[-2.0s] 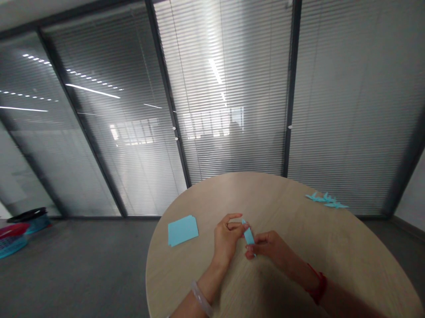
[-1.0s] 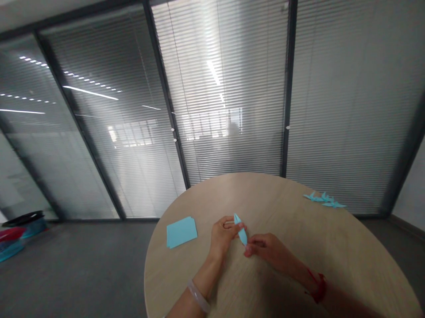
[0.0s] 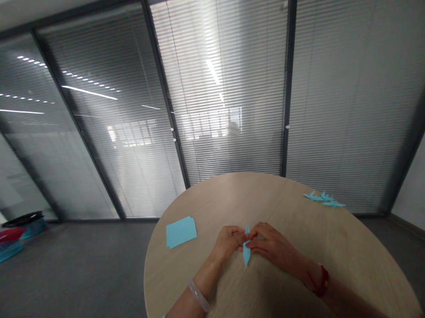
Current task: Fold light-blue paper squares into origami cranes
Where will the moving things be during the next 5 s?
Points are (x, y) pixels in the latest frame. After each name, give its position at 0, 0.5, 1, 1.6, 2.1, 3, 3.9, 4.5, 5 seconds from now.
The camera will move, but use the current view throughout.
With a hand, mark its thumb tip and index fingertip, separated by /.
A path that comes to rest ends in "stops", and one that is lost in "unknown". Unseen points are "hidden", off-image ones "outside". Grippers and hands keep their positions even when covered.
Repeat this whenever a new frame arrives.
light-blue origami crane: (247, 248) (250, 242) (252, 237) (255, 233) (253, 232) (251, 238) stops
left hand: (254, 235)/(249, 239) (251, 233)/(250, 234) (250, 230)/(250, 230) (254, 228)/(252, 228) (251, 227)/(249, 228) (250, 227)/(246, 229) (251, 226)/(249, 232) (247, 223)/(248, 233) (244, 223)/(243, 221)
right hand: (249, 248)/(246, 249) (252, 234)/(248, 242) (252, 230)/(253, 234) (252, 227)/(254, 227) (252, 227)/(253, 227) (246, 238)/(248, 243) (247, 239)/(250, 253) (246, 239)/(248, 252) (247, 238)/(249, 249)

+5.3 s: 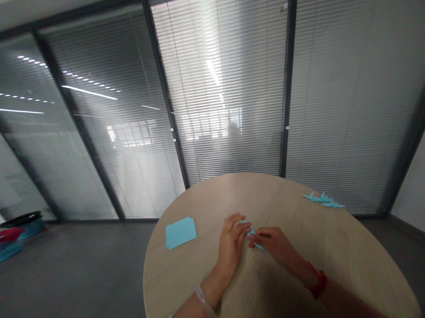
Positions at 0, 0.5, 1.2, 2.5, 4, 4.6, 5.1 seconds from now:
left hand: (248, 228)/(252, 225) (251, 230)/(257, 224) (252, 229)/(258, 227) (256, 231)/(263, 238) (251, 230)/(252, 239) (253, 229)/(254, 221) (254, 232)/(253, 226)
right hand: (249, 235)/(251, 247) (251, 234)/(250, 240) (255, 229)/(255, 233) (256, 231)/(255, 234) (251, 238)/(254, 249) (256, 229)/(254, 241) (258, 228)/(251, 239)

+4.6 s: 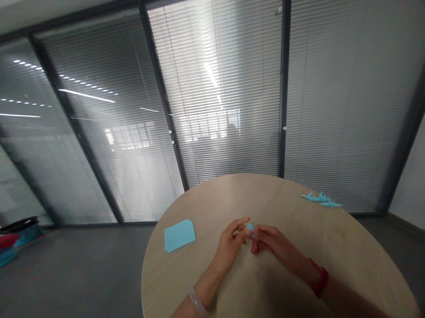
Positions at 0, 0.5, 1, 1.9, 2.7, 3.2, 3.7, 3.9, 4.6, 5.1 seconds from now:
light-blue origami crane: (250, 230) (252, 232) (252, 232) (250, 231) (251, 232) (252, 238) stops
left hand: (250, 231)/(251, 222) (251, 234)/(251, 227) (249, 231)/(248, 230) (248, 228)/(247, 230) (255, 237)/(251, 232) (253, 239)/(247, 230) (259, 245)/(250, 237) (260, 245)/(252, 240) (261, 245)/(262, 253) (259, 243)/(260, 249)
right hand: (253, 230)/(252, 242) (255, 230)/(248, 241) (254, 228)/(248, 231) (253, 230)/(252, 232) (251, 231)/(254, 231) (251, 232)/(250, 234) (251, 234)/(252, 237) (252, 234)/(253, 237) (253, 234)/(257, 240) (252, 232)/(253, 241)

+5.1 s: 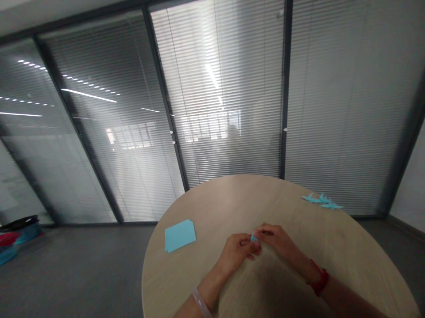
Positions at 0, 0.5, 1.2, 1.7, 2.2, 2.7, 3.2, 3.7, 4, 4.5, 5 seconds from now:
light-blue origami crane: (254, 238) (254, 238) (256, 233) (257, 232) (256, 230) stops
left hand: (260, 243)/(261, 250) (261, 240)/(263, 254) (256, 237)/(258, 248) (260, 242)/(259, 237) (259, 241)/(257, 234) (256, 236)/(257, 233) (255, 234)/(257, 233) (256, 234)/(256, 233) (253, 230)/(256, 233) (253, 230)/(254, 233) (257, 237)/(253, 232)
right hand: (253, 233)/(254, 241) (254, 233)/(255, 243) (257, 226)/(256, 234) (259, 223)/(257, 223) (258, 223)/(259, 227) (256, 225)/(256, 227) (257, 225)/(256, 225) (258, 225)/(257, 222) (257, 225)/(259, 228) stops

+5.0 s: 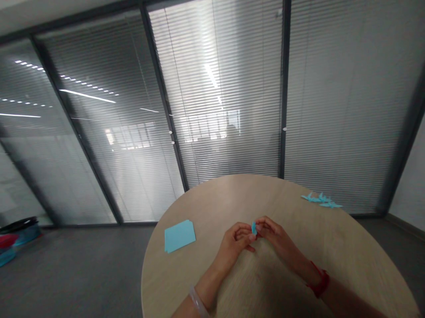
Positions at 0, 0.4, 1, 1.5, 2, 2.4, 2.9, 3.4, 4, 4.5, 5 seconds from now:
left hand: (256, 237)/(253, 232) (256, 236)/(254, 233) (257, 236)/(255, 233) (256, 236)/(256, 233) (256, 237)/(256, 232) (256, 237)/(256, 232) (251, 234)/(254, 235) (248, 233)/(251, 235) (246, 228)/(250, 236) (250, 236)/(252, 244) (252, 236)/(253, 244)
right hand: (256, 226)/(255, 229) (256, 226)/(255, 231) (256, 225)/(255, 229) (256, 227)/(260, 230) (256, 230)/(259, 232) (255, 230)/(259, 233) (254, 230)/(259, 234) (251, 232)/(252, 235) (258, 229)/(253, 236) (257, 235)/(256, 241) (257, 232)/(256, 241)

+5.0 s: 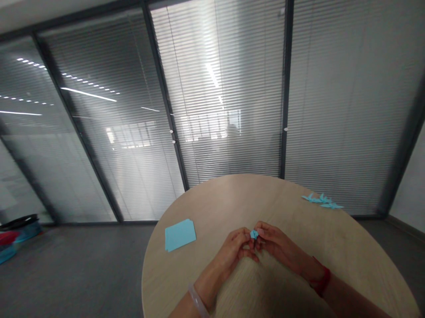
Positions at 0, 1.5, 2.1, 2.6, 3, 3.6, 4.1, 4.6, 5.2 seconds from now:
light-blue origami crane: (254, 234) (251, 229) (248, 233) (251, 235) (254, 234) (256, 233) (257, 238) (258, 237) (255, 249)
left hand: (253, 236)/(255, 244) (247, 226)/(246, 231) (246, 234)/(248, 240) (250, 233)/(250, 243) (249, 231)/(248, 240) (248, 235)/(250, 243) (243, 241)/(241, 247) (244, 239)/(241, 249) (251, 239)/(258, 239)
right hand: (259, 232)/(258, 241) (256, 226)/(258, 232) (251, 236)/(254, 237) (252, 235)/(258, 247) (259, 236)/(258, 248) (265, 240)/(262, 250) (270, 240)/(270, 252) (272, 235)/(275, 248) (262, 237)/(268, 252)

